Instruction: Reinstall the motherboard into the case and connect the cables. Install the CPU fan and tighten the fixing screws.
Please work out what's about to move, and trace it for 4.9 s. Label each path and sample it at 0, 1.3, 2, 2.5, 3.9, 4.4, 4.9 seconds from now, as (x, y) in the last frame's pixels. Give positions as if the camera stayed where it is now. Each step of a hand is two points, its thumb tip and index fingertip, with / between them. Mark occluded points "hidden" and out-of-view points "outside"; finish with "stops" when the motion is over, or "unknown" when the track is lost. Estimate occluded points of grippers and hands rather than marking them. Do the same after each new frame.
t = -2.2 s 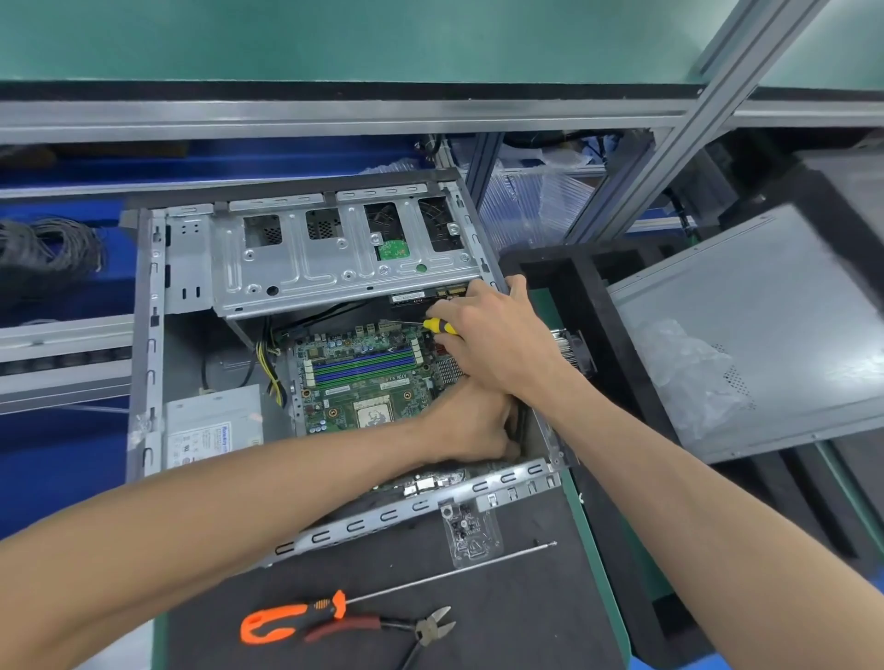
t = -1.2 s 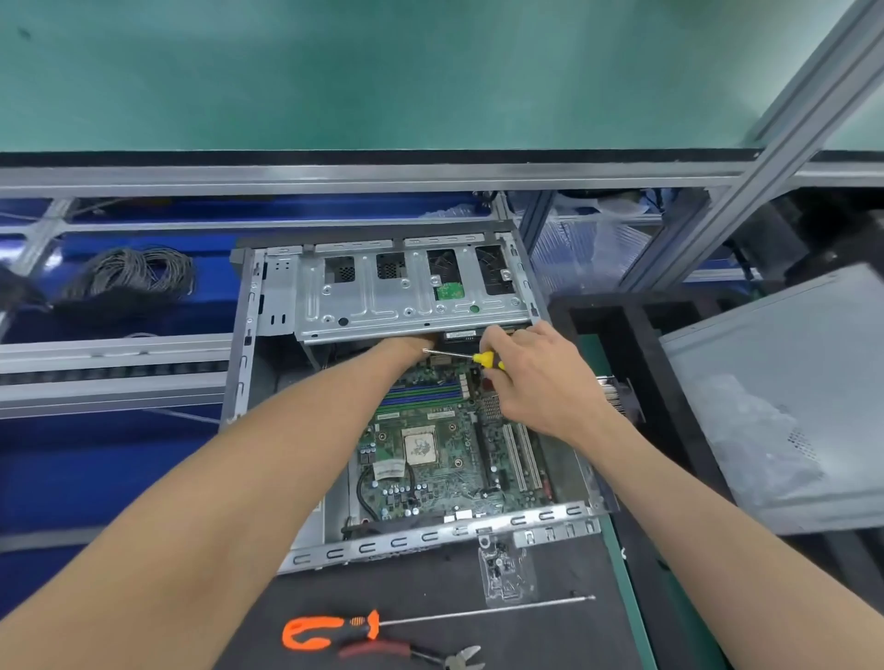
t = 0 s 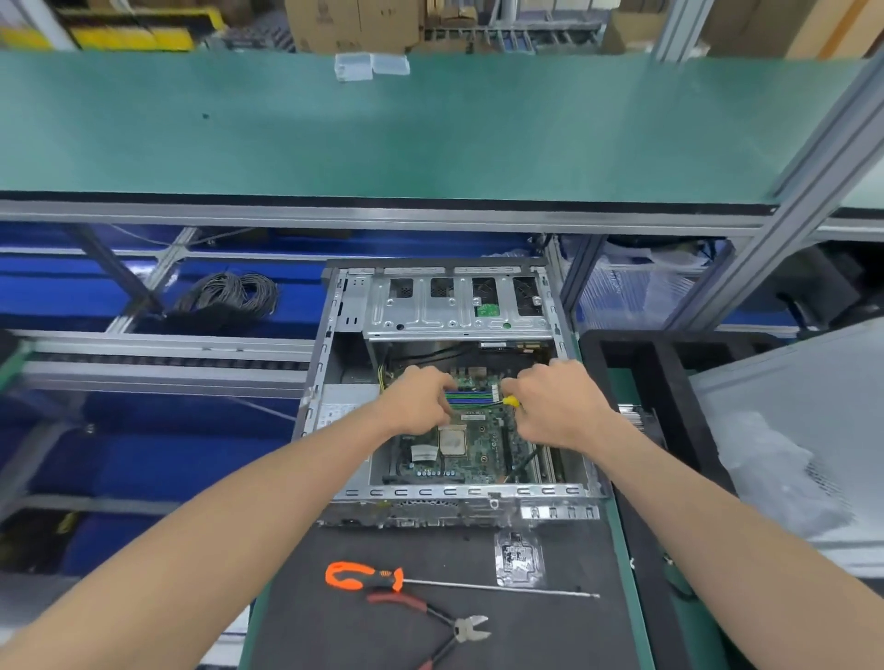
small yellow screwdriver: (510, 401) (484, 495) (442, 558) stops
long orange and black screwdriver: (406, 580) (406, 580) (402, 566) (465, 535) (392, 171) (398, 219) (390, 265)
left hand: (447, 419)/(454, 384) (435, 510)/(433, 503) (371, 559)/(386, 548) (436, 532)/(414, 478) (355, 336)/(363, 320) (369, 330)/(373, 307) (405, 279)/(410, 274)
right hand: (525, 403)/(511, 392) (523, 524)/(513, 506) (458, 587)/(457, 567) (484, 551)/(481, 539) (388, 246)/(384, 261) (399, 277)/(400, 292) (399, 312)/(400, 323)

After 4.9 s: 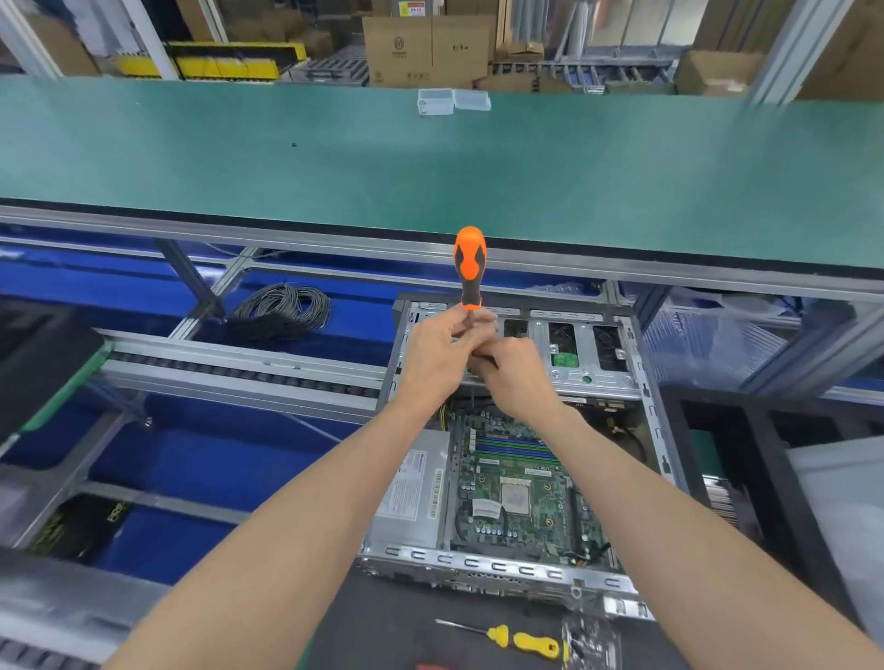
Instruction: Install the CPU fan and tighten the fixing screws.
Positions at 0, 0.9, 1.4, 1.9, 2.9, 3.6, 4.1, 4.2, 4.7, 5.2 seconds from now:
long orange and black screwdriver: (471, 305) (474, 319) stops
left hand: (489, 324)/(493, 318) (477, 330)/(482, 333) (476, 329)/(483, 335) (478, 329)/(483, 333) (480, 340)/(488, 351) (478, 346)/(481, 351) (477, 357)/(481, 356) stops
right hand: (475, 354)/(473, 366) (472, 364)/(473, 370) (471, 360)/(471, 366) (472, 364)/(473, 367) (445, 269)/(470, 258) (480, 290)/(457, 276) (452, 287)/(468, 267) (448, 273)/(474, 265) (477, 286)/(459, 278) (461, 286)/(467, 266)

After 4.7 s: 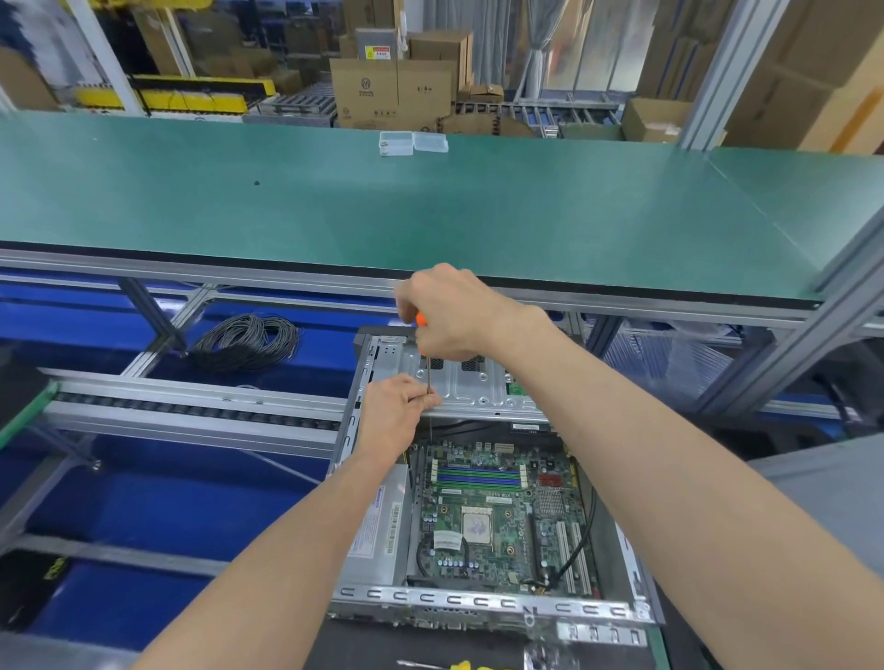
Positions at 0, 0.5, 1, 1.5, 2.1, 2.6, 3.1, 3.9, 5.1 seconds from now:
left hand: (434, 397)/(435, 394) (436, 395)/(437, 392) (435, 395)/(437, 391) (436, 396)/(437, 394) (437, 393)/(437, 393) (438, 395)/(435, 396) (440, 393)/(436, 394) (439, 449)/(432, 449) (435, 444)/(429, 446)
right hand: (427, 324)/(411, 317) (411, 324)/(417, 306) (402, 305)/(430, 299) (422, 316)/(415, 314) (402, 319)/(428, 304) (413, 312)/(424, 303) (430, 323)/(415, 317) (432, 317)/(421, 309) (426, 306)/(419, 286)

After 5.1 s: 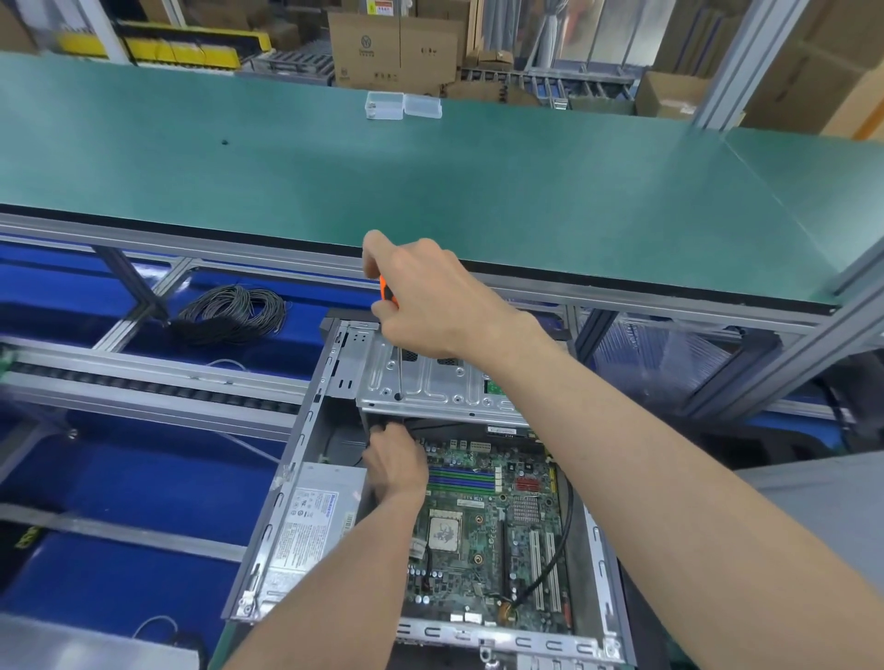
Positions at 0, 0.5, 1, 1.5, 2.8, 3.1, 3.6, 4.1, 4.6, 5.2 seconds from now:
long orange and black screwdriver: (398, 348) (397, 348) (409, 328) (409, 314) (529, 344) (449, 384) (405, 385) (404, 388) (405, 389) (407, 398)
left hand: (405, 441)/(399, 444) (404, 430)/(391, 440) (405, 434)/(396, 440) (401, 426)/(404, 430) (412, 428)/(409, 439) (451, 419)/(455, 401) (398, 410)/(403, 398) (399, 411)/(403, 397) (403, 412)/(404, 398) (403, 422)/(408, 413)
right hand: (388, 296)/(380, 272) (387, 289)/(376, 253) (411, 264)/(397, 224) (405, 248)/(403, 188) (478, 438)/(479, 452) (426, 455)/(436, 472) (388, 443)/(398, 458) (390, 445)/(401, 456) (389, 446)/(400, 457) (387, 460)/(406, 466)

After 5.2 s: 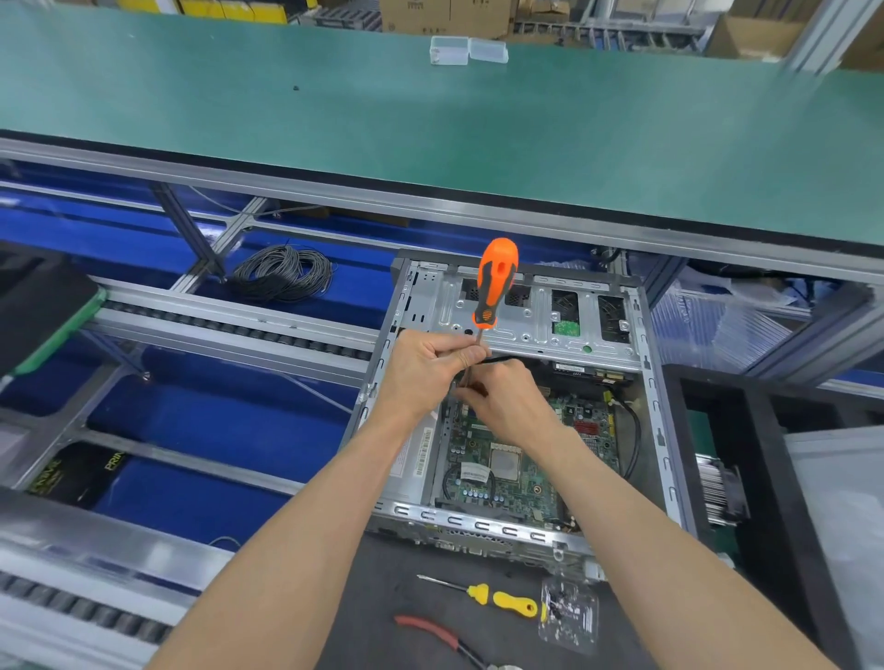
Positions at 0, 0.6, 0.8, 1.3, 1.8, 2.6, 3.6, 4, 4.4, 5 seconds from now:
left hand: (480, 349)/(487, 339) (484, 350)/(488, 336) (487, 355)/(489, 345) (491, 360)/(492, 353) (485, 364)/(486, 361) (485, 369)/(483, 366) (489, 366)/(485, 369) (491, 366)/(484, 369) (496, 369)/(483, 370) (498, 370)/(488, 373)
right hand: (458, 389)/(475, 396) (461, 245)/(479, 253) (476, 274)/(476, 269) (466, 277)/(504, 265) (492, 292)/(474, 286) (504, 303)/(483, 297) (472, 278)/(507, 266) (476, 274)/(500, 266) (484, 283)/(499, 275) (485, 300)/(497, 282)

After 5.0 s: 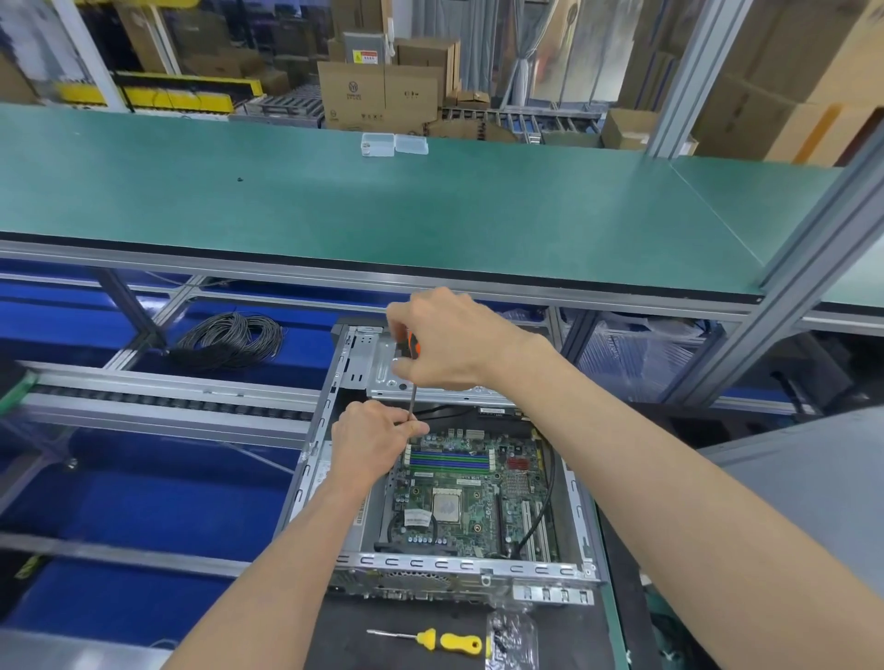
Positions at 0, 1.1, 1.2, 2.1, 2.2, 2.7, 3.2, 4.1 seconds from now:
long orange and black screwdriver: (414, 387) (421, 379) (428, 376) (552, 379) (554, 384) (550, 388) (550, 389) (538, 390)
left hand: (427, 418)/(420, 421) (421, 471)/(410, 469) (417, 472)/(404, 465) (404, 474)/(409, 461) (407, 470)/(412, 454) (450, 435)/(453, 444) (482, 432)/(499, 445) (522, 440)/(523, 433)
right hand: (400, 360)/(408, 344) (440, 351)/(426, 346) (444, 347)/(437, 336) (564, 345)/(567, 341) (565, 351)/(567, 345) (561, 354)/(564, 343) stops

